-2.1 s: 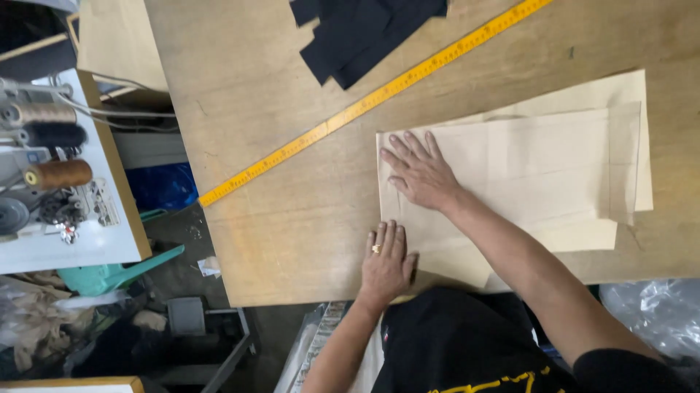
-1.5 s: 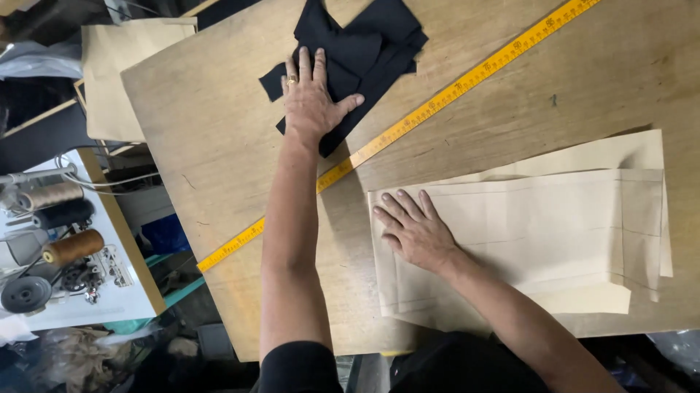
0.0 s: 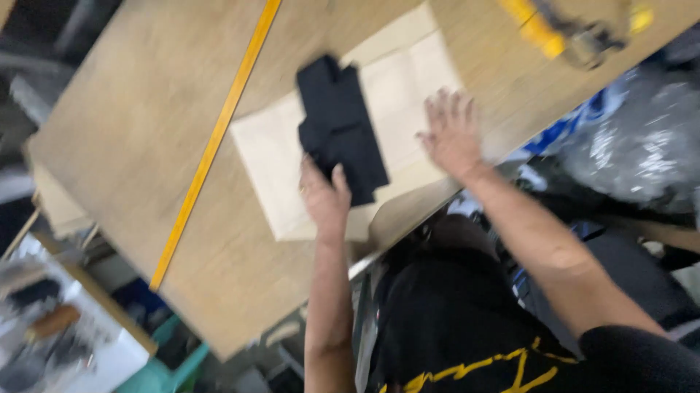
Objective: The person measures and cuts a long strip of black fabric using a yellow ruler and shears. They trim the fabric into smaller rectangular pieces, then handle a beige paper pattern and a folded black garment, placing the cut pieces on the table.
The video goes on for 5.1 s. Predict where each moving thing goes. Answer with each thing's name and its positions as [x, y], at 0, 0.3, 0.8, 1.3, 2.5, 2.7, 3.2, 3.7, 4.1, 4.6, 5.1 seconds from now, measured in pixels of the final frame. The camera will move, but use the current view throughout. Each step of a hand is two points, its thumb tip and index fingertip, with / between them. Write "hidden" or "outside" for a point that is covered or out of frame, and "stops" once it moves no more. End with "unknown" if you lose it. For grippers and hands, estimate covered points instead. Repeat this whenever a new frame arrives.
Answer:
stack of small black fabric pieces: [341, 131] [342, 136] [330, 118] [348, 119] [325, 95] stops
large folded black garment panel: hidden outside outside outside outside outside [634, 349] [505, 272] [334, 247] [342, 194] [343, 185]
left hand: [338, 167]/[307, 156] [340, 158]/[328, 162] [354, 171]/[325, 151] [418, 226]/[409, 200] outside/[617, 360] outside [630, 363]/[545, 308] [560, 356]/[553, 327] [241, 320]/[216, 264] [273, 251]/[269, 248] [256, 254]/[252, 245]
right hand: [418, 137]/[427, 102] [415, 135]/[426, 100] [418, 179]/[438, 150] [598, 351]/[607, 350] outside outside outside [556, 293]/[538, 279] [499, 280]/[488, 225] [386, 224]/[380, 222] [426, 206]/[424, 211]

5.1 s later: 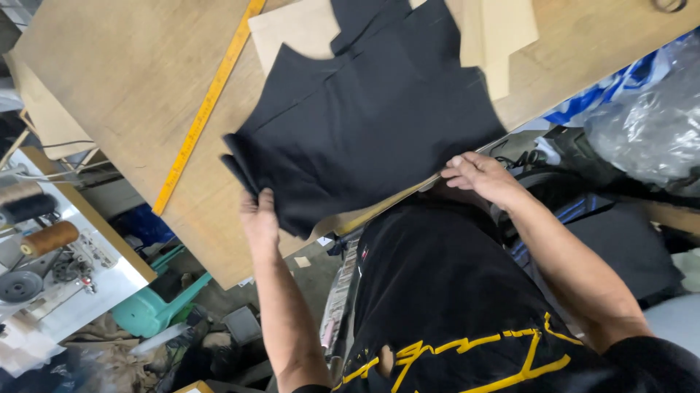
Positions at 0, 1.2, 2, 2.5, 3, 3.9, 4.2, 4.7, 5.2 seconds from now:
large folded black garment panel: [366, 126] [416, 73] [392, 94] [396, 40] [316, 20] [405, 43] [403, 51] [405, 54] [401, 34]
beige paper pattern sheets: [306, 33] [306, 33] [306, 33] [306, 33] [445, 7] [308, 82] [307, 81] [307, 75] [295, 48]
left hand: [266, 190]/[263, 181] [365, 129]/[352, 139] [359, 148]/[344, 163] [363, 119]/[357, 124] [314, 131]/[310, 124] [343, 90]/[332, 81] [308, 116]/[279, 107] [338, 64]/[317, 49] [336, 51]/[324, 43]
right hand: [455, 156]/[448, 163] outside unknown

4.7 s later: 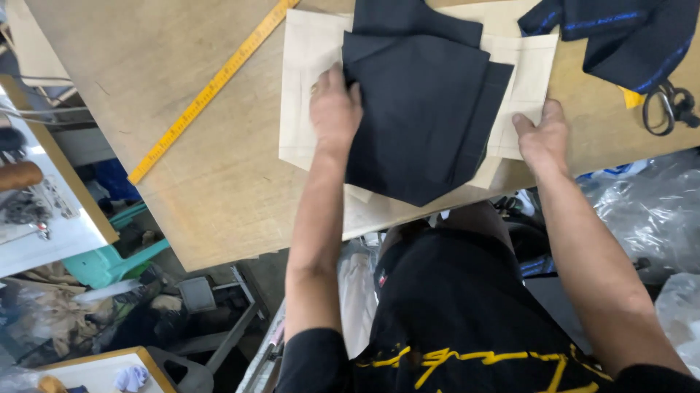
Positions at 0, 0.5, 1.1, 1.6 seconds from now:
large folded black garment panel: [418, 107] [422, 104] [417, 95] [409, 89]
beige paper pattern sheets: [317, 93] [312, 71] [312, 71] [306, 66]
left hand: [351, 86]/[334, 65] [352, 75]/[342, 63] [363, 104]/[361, 95] [356, 107]/[331, 85]
right hand: [520, 115]/[534, 104] [362, 61]/[343, 42] outside [511, 50]/[528, 22]

